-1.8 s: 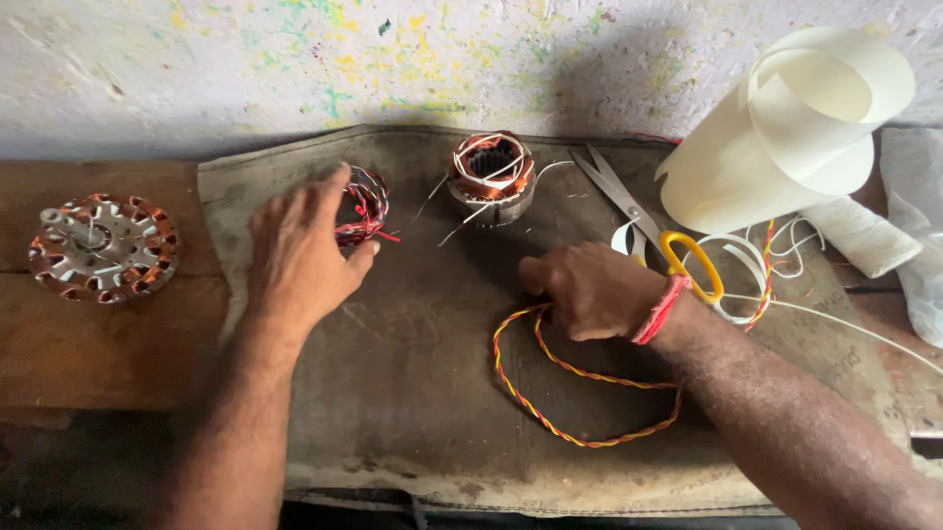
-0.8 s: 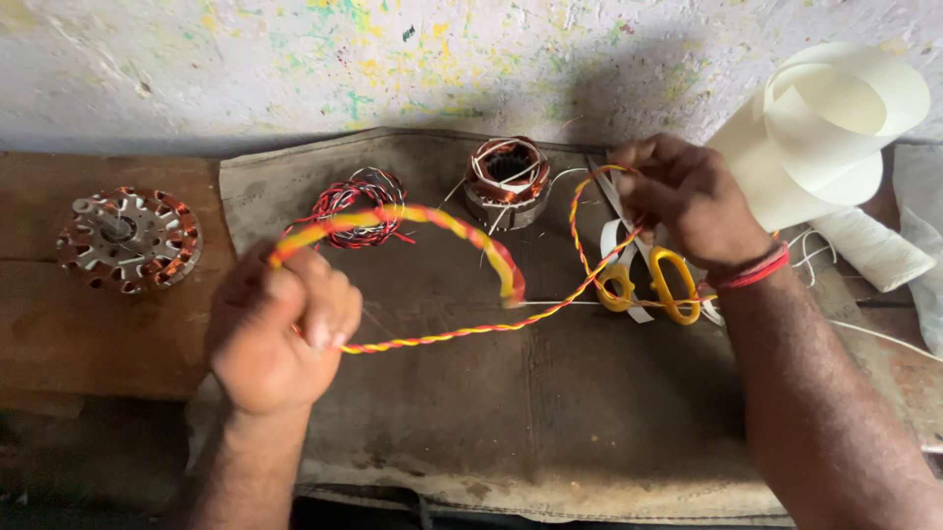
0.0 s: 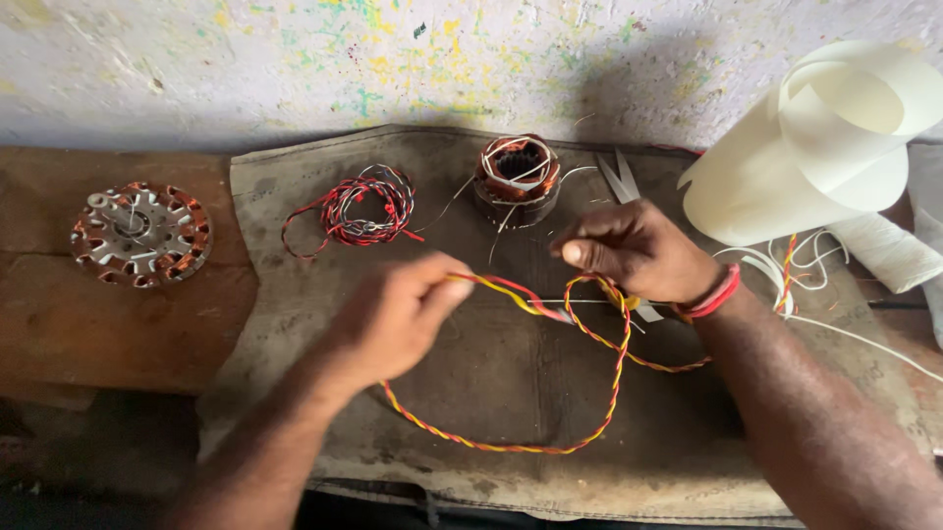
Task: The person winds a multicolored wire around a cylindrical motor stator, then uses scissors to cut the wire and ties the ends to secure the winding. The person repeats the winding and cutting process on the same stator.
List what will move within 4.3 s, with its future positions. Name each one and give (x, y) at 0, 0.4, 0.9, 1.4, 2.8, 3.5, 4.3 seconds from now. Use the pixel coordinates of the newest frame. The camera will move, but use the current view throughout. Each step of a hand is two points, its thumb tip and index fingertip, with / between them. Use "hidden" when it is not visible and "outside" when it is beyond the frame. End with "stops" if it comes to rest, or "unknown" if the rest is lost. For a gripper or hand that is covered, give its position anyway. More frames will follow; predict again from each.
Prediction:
long red and yellow twisted wire: (530, 449) (533, 426) (536, 425) (540, 450) (533, 446) (536, 447) (544, 446)
left hand: (450, 278)/(450, 276) (473, 248)/(464, 253) (516, 287)/(510, 244) (502, 238)/(493, 244) (509, 270)/(503, 257) (519, 276)/(513, 266) (490, 251)/(475, 209)
right hand: (565, 262)/(561, 263) (574, 284)/(564, 237) (558, 279)/(557, 268) (541, 288)/(555, 279) (551, 278)/(531, 267) (576, 270)/(552, 265) (609, 233)/(597, 212)

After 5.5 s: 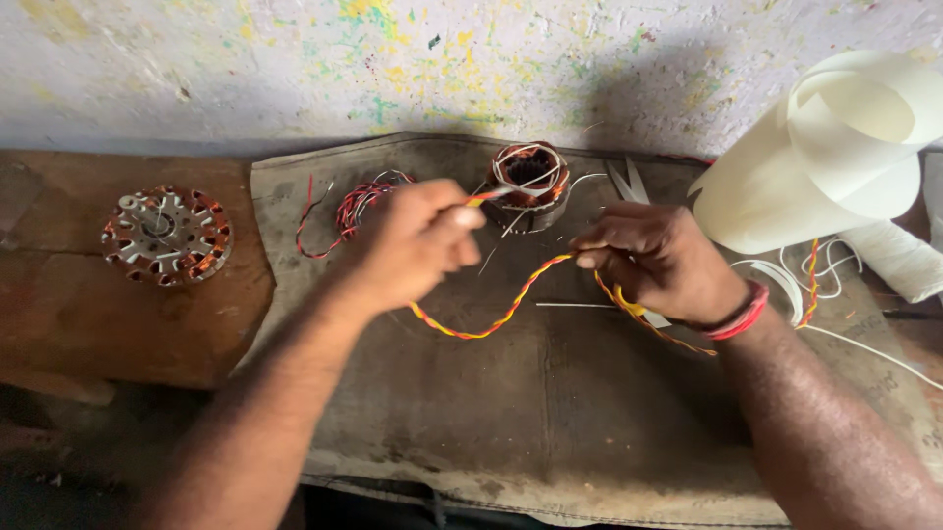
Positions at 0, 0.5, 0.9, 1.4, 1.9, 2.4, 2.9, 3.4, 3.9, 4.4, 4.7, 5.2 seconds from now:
yellow-handled scissors: (634, 188) (634, 188) (634, 188) (634, 188) (634, 188) (634, 188) (656, 248) (646, 237) (701, 194) (591, 251) (588, 234) (605, 221)
long red and yellow twisted wire: (494, 327) (504, 362) (490, 378) (529, 239) (507, 260) (534, 272) (582, 293) (565, 181) (561, 157) (564, 131) (597, 150) (608, 117)
left hand: (463, 215)/(465, 229) (544, 235)/(534, 242) (546, 253)/(547, 264) (469, 274)/(464, 278) (446, 331)/(455, 303) (546, 278)/(528, 284) (543, 295)/(541, 274) (490, 207)/(499, 213) (475, 182)/(477, 191) (461, 145)/(470, 146) (513, 172)/(522, 157) (528, 148)/(543, 137)
right hand: (591, 260)/(579, 252) (568, 260)/(568, 242) (576, 263)/(550, 229) (610, 234)/(590, 212) (589, 246)/(575, 228) (566, 278)/(560, 259) (647, 272)/(675, 251) (631, 289)/(659, 255) (722, 241)/(710, 176) (643, 301)/(583, 247) (631, 297)/(570, 234) (642, 288)/(584, 218)

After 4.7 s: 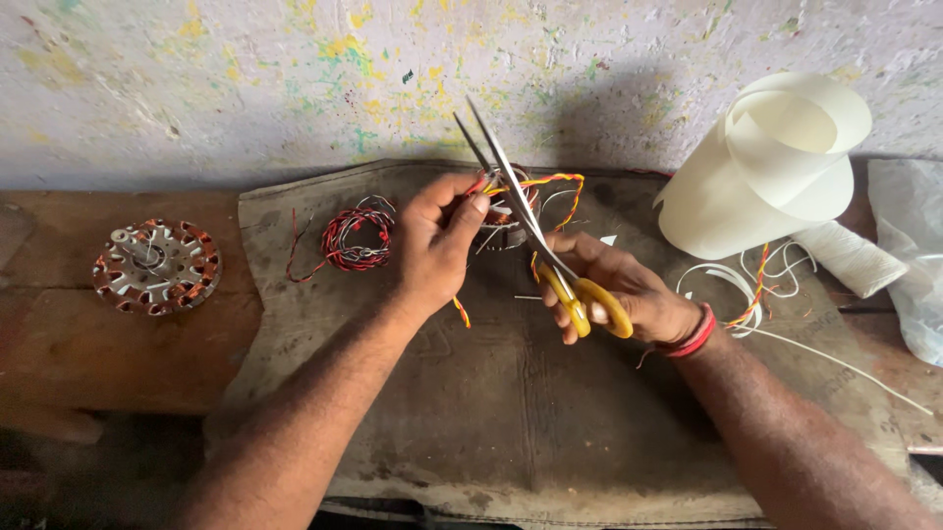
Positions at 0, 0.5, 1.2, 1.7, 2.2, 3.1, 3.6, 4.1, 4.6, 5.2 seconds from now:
yellow-handled scissors: (545, 253) (558, 241) (582, 251) (603, 205) (630, 243) (579, 255) stops
long red and yellow twisted wire: (560, 177) (566, 147) (532, 251) (530, 302) stops
yellow wire piece: hidden hidden hidden (438, 260) (402, 287) (385, 301) (466, 239) (473, 180) (461, 187) (512, 233)
red wire piece: hidden hidden hidden hidden hidden hidden hidden (488, 204) (487, 194) (524, 198)
left hand: (483, 200)/(490, 186) (495, 177)/(508, 167) (505, 167)/(520, 160) (426, 151)/(435, 139) (431, 186)/(453, 165) (399, 156)/(408, 150) (489, 242)/(496, 185) (462, 196)/(465, 186) (444, 189)/(455, 194) (485, 245)/(476, 241)
right hand: (592, 308)/(539, 253) (601, 300)/(549, 239) (612, 297)/(571, 232) (607, 257)/(612, 206) (642, 268)/(649, 253) (515, 299)/(530, 301) (508, 218)/(511, 218) (517, 228)/(521, 230) (521, 209)/(531, 215) (569, 163)/(579, 174)

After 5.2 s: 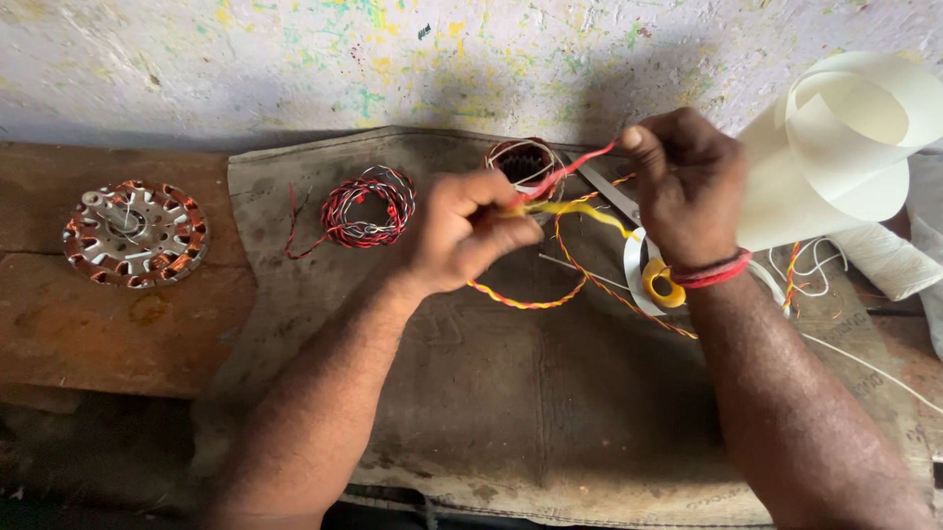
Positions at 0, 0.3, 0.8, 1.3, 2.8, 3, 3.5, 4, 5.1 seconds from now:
yellow wire piece: (553, 208) (476, 142) (487, 98) (560, 202) (540, 197) (558, 213) (587, 232) (535, 204) (569, 169)
red wire piece: (567, 168) (532, 154) (507, 149) (628, 160) (551, 192) (611, 272) (527, 197) (572, 221) (626, 204)
left hand: (521, 220)/(509, 215) (476, 146)/(474, 140) (432, 135)/(441, 165) (548, 222)/(526, 216) (517, 200)/(521, 171) (524, 201)/(524, 174) (521, 198)/(522, 195) (517, 196)/(517, 191) (483, 177)/(483, 178)
right hand: (622, 130)/(631, 145) (621, 159)/(629, 173) (618, 158)/(630, 178) (744, 94)/(723, 127) (569, 198)/(562, 213) (576, 191)/(559, 219) (537, 223)/(540, 193) (569, 198)/(554, 190) (569, 198)/(574, 198)

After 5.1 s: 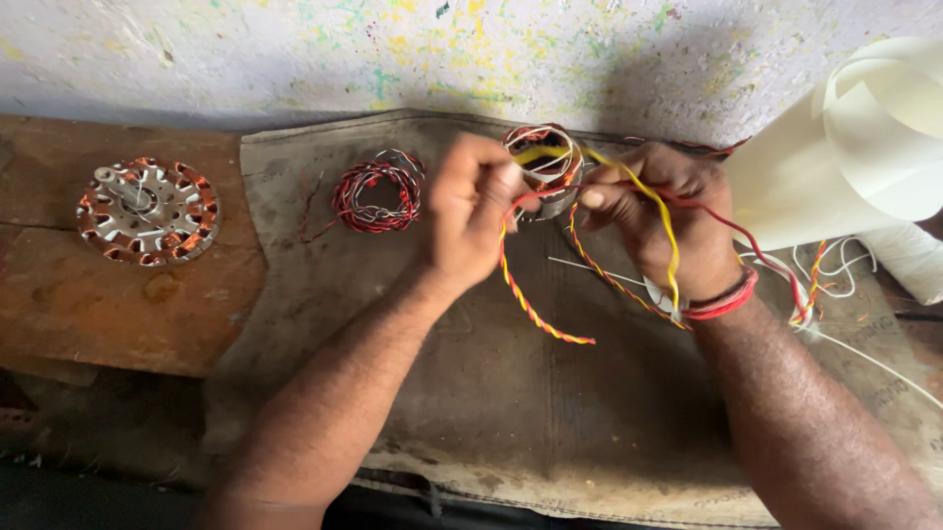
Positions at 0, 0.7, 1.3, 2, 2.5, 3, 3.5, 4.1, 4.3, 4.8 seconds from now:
yellow wire piece: (597, 156) (356, 120) (341, 118) (351, 104) (515, 171) (461, 118) (325, 211) (425, 168) (435, 223) (429, 225)
red wire piece: (663, 194) (664, 175) (729, 97) (640, 166) (606, 157) stops
left hand: (506, 162)/(505, 163) (328, 99)/(324, 109) (318, 101)/(317, 111) (326, 92)/(325, 94) (501, 184)/(496, 173) (450, 135)/(469, 139) (224, 121)/(237, 130) (412, 185)/(428, 191) (380, 133)/(386, 145) (346, 122)/(343, 130)
right hand: (595, 188)/(600, 187) (916, 156)/(812, 220) (914, 99)/(847, 146) (688, 183)/(687, 179) (570, 214)/(583, 176) (544, 234)/(554, 234) (632, 174)/(636, 179) (498, 293)/(487, 286) (519, 290)/(525, 297) (531, 289)/(553, 291)

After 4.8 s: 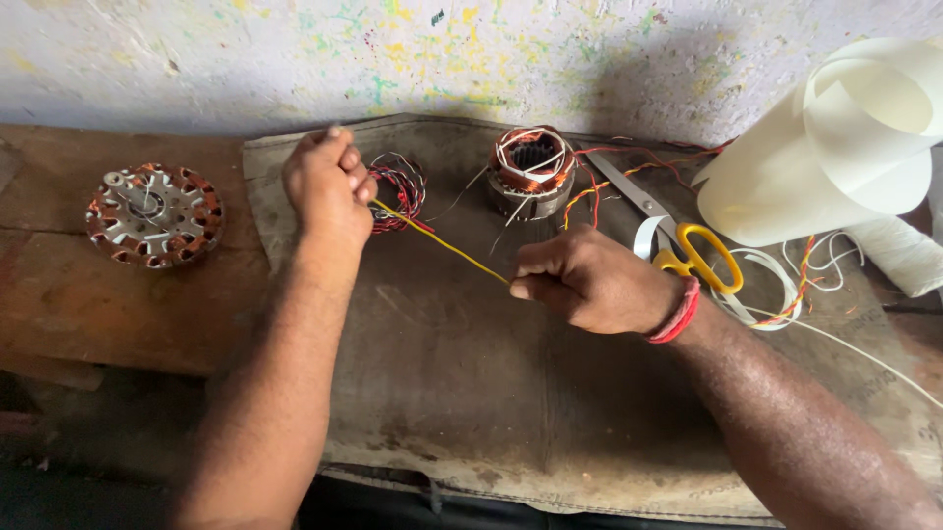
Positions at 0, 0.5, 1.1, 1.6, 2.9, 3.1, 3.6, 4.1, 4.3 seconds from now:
yellow-handled scissors: (669, 228) (669, 228) (669, 228) (669, 228) (717, 258) (696, 238) (507, 168) (496, 185) (500, 191)
yellow wire piece: (420, 228) (464, 281) (517, 242) (526, 243) (450, 294) (452, 295) (432, 220) (448, 230) (447, 233)
left hand: (337, 128)/(334, 136) (387, 156)/(387, 167) (510, 211)/(503, 214) (520, 226)/(511, 228) (464, 199)/(460, 195) (459, 187)/(455, 183) (424, 128)/(418, 125) (448, 149)/(444, 144) (454, 154)/(448, 153)
right hand: (520, 289)/(541, 290) (588, 249)/(583, 241) (538, 251)/(541, 240) (531, 252)/(533, 243) (726, 289)/(749, 252) (733, 292)/(728, 216) (538, 250)/(526, 163) (527, 281)/(516, 197) (528, 286)/(516, 193)

